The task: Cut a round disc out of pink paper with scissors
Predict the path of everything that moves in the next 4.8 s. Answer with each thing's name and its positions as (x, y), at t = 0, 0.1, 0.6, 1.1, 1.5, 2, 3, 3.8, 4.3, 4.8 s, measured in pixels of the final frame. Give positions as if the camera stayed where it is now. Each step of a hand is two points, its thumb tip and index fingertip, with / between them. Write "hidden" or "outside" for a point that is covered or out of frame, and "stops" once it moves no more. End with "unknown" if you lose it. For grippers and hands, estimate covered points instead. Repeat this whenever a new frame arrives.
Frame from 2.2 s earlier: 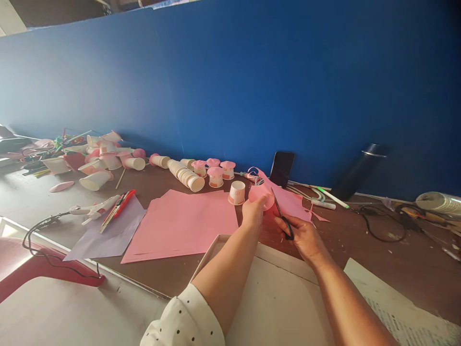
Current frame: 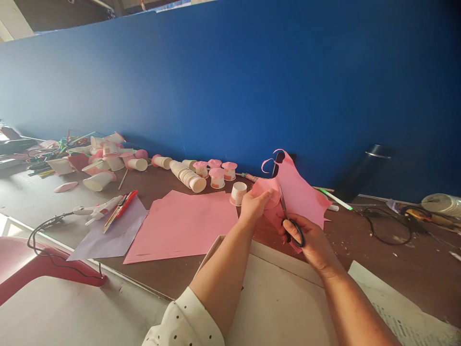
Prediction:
pink paper sheet with scalloped cut edges: (300, 197) (300, 197) (296, 200) (292, 203) (291, 205) (294, 203) hidden hidden (295, 199) (298, 198)

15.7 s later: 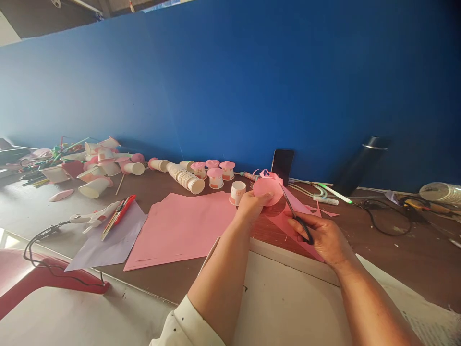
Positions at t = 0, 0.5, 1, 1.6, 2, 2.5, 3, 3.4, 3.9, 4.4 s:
pink paper sheet with scalloped cut edges: (297, 211) (298, 207) (300, 206) (299, 204) (297, 202) (302, 203) (304, 204) (303, 204) (312, 207) (303, 226)
left hand: (272, 194)/(269, 193) (278, 189)/(272, 193) (280, 193)/(276, 197) (278, 192)/(277, 197) (280, 192)/(276, 195) (282, 197)/(279, 201) (281, 196)/(278, 199) (280, 195)/(279, 198) (281, 195)/(277, 197) (282, 199)/(279, 200)

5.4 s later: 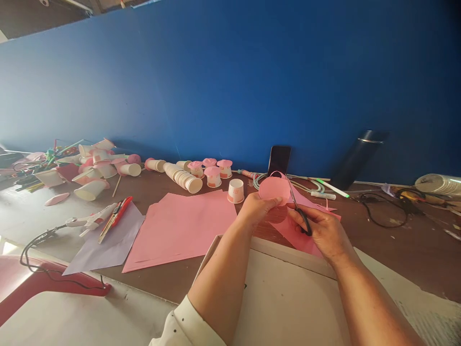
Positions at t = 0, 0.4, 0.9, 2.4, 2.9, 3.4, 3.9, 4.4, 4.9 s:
black-handled scissors: (297, 210) (297, 209) (297, 210) (296, 209) (294, 210) (288, 209) (284, 208) (286, 196) (283, 199)
round pink paper disc: (274, 190) (274, 190) (271, 189) (270, 187) (260, 188) (260, 190) (260, 191) (264, 185) (262, 186)
left hand: (282, 199)/(275, 203) (282, 199)/(277, 203) (277, 194)/(272, 199) (273, 192)/(270, 198) (268, 191)/(261, 190) unknown
right hand: (287, 207)/(285, 206) (288, 209)/(285, 207) (286, 211)/(285, 208) (287, 209)/(285, 206) (283, 208)/(283, 207) (278, 209)/(278, 211) (276, 207)/(273, 210) (279, 195)/(275, 201) (278, 198)/(273, 205)

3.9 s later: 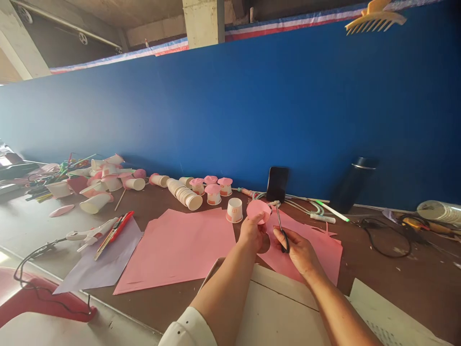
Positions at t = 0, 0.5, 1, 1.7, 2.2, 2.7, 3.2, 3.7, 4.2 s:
black-handled scissors: (282, 231) (284, 218) (282, 221) stops
left hand: (264, 211)/(259, 212) (266, 205)/(262, 206) (266, 205)/(261, 207) (267, 203)/(263, 209) stops
right hand: (274, 229)/(272, 232) (277, 217)/(274, 222) (276, 220)/(272, 227) (273, 224)/(270, 224) stops

